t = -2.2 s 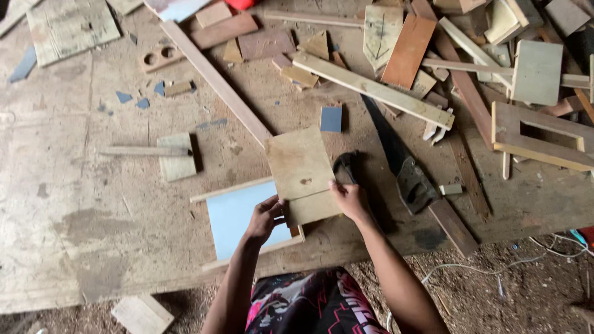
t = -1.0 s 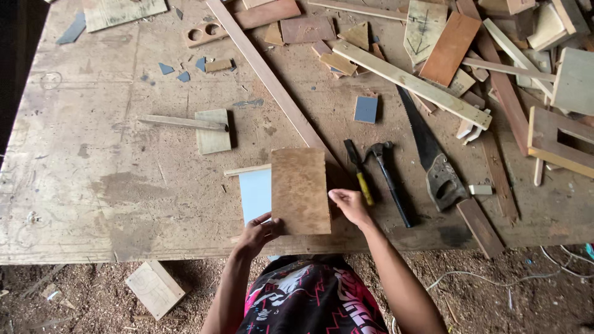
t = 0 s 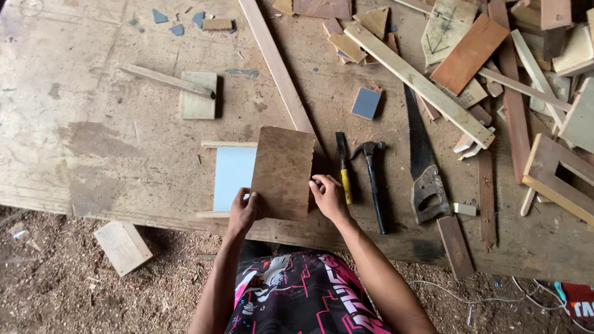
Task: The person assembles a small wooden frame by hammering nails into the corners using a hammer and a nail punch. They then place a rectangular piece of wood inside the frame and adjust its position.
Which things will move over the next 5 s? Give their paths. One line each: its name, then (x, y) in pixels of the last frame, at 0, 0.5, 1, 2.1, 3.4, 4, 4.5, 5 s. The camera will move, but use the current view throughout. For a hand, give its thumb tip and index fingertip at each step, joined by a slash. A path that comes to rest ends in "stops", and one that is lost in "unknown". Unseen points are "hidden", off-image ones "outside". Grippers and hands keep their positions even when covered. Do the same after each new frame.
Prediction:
brown rectangular plywood panel: (282, 173) (291, 164) (294, 164) (290, 166) (296, 182) (284, 182) (249, 187) (264, 176)
yellow-handled chisel: (344, 168) (356, 164) (321, 169) (325, 128) (345, 166) (330, 166) (341, 165) (337, 169)
left hand: (255, 194)/(255, 194) (263, 194)/(263, 193) (266, 195)/(264, 189) (267, 198)/(265, 196) (267, 217)/(270, 219) (251, 216)/(254, 213) (188, 183)/(192, 181) (214, 151)/(218, 151)
right hand: (312, 184)/(316, 177) (354, 183)/(360, 178) (335, 181)/(330, 169) (337, 143)/(336, 137) (339, 181)/(342, 184) (326, 178)/(330, 187) (340, 177)/(341, 189) (338, 185)/(340, 182)

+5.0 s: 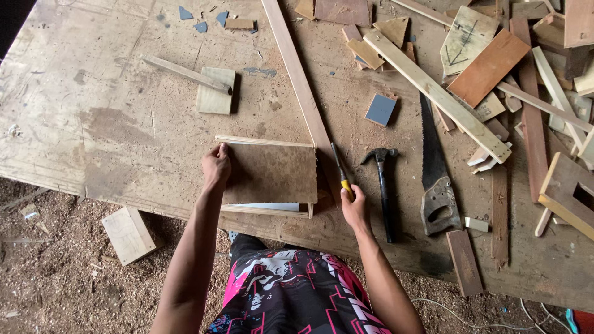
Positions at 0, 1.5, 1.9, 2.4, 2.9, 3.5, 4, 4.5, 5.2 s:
brown rectangular plywood panel: (270, 173) (305, 159) (296, 151) (286, 170) (285, 174) (284, 177) (285, 178) stops
left hand: (223, 145)/(227, 145) (268, 183)/(278, 182) (272, 170)/(274, 161) (264, 179)/(263, 174) (261, 186)/(258, 179) (260, 187)/(256, 180) (261, 187)/(258, 180) (262, 187)/(259, 180) (262, 192)/(257, 185)
right hand: (343, 189)/(345, 187) (346, 187)/(344, 191) (341, 190)/(335, 192) (316, 212)/(317, 209) (313, 217)/(313, 217) (316, 202)/(316, 205) (313, 197)/(318, 194) stops

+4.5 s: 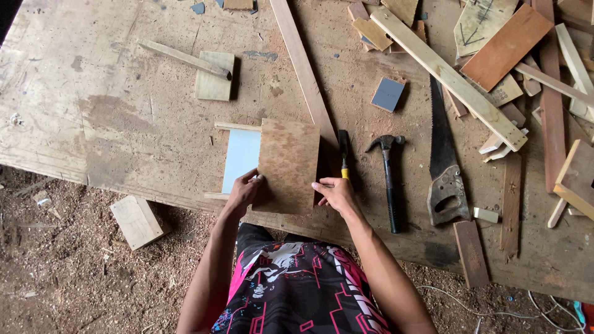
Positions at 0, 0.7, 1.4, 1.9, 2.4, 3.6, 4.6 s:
brown rectangular plywood panel: (287, 166) (289, 168) (290, 165) (345, 142) (368, 131) stops
yellow-handled chisel: (344, 162) (344, 162) (344, 162) (344, 162) (339, 177) (324, 167) (324, 167)
wooden frame with pale blue base: (250, 162) (250, 162) (250, 162) (250, 162) (256, 161) (254, 160) (222, 143)
left hand: (262, 175)/(260, 167) (262, 179)/(258, 173) (263, 176)/(265, 170) (284, 179)/(281, 181) (312, 195)/(299, 191) (265, 221)/(278, 209) (246, 191)/(256, 191)
right hand: (314, 185)/(321, 180) (315, 186)/(322, 181) (318, 182)/(325, 180) (357, 168)/(357, 169) (342, 166)/(334, 169) (309, 200)/(340, 196) (265, 185)/(284, 188)

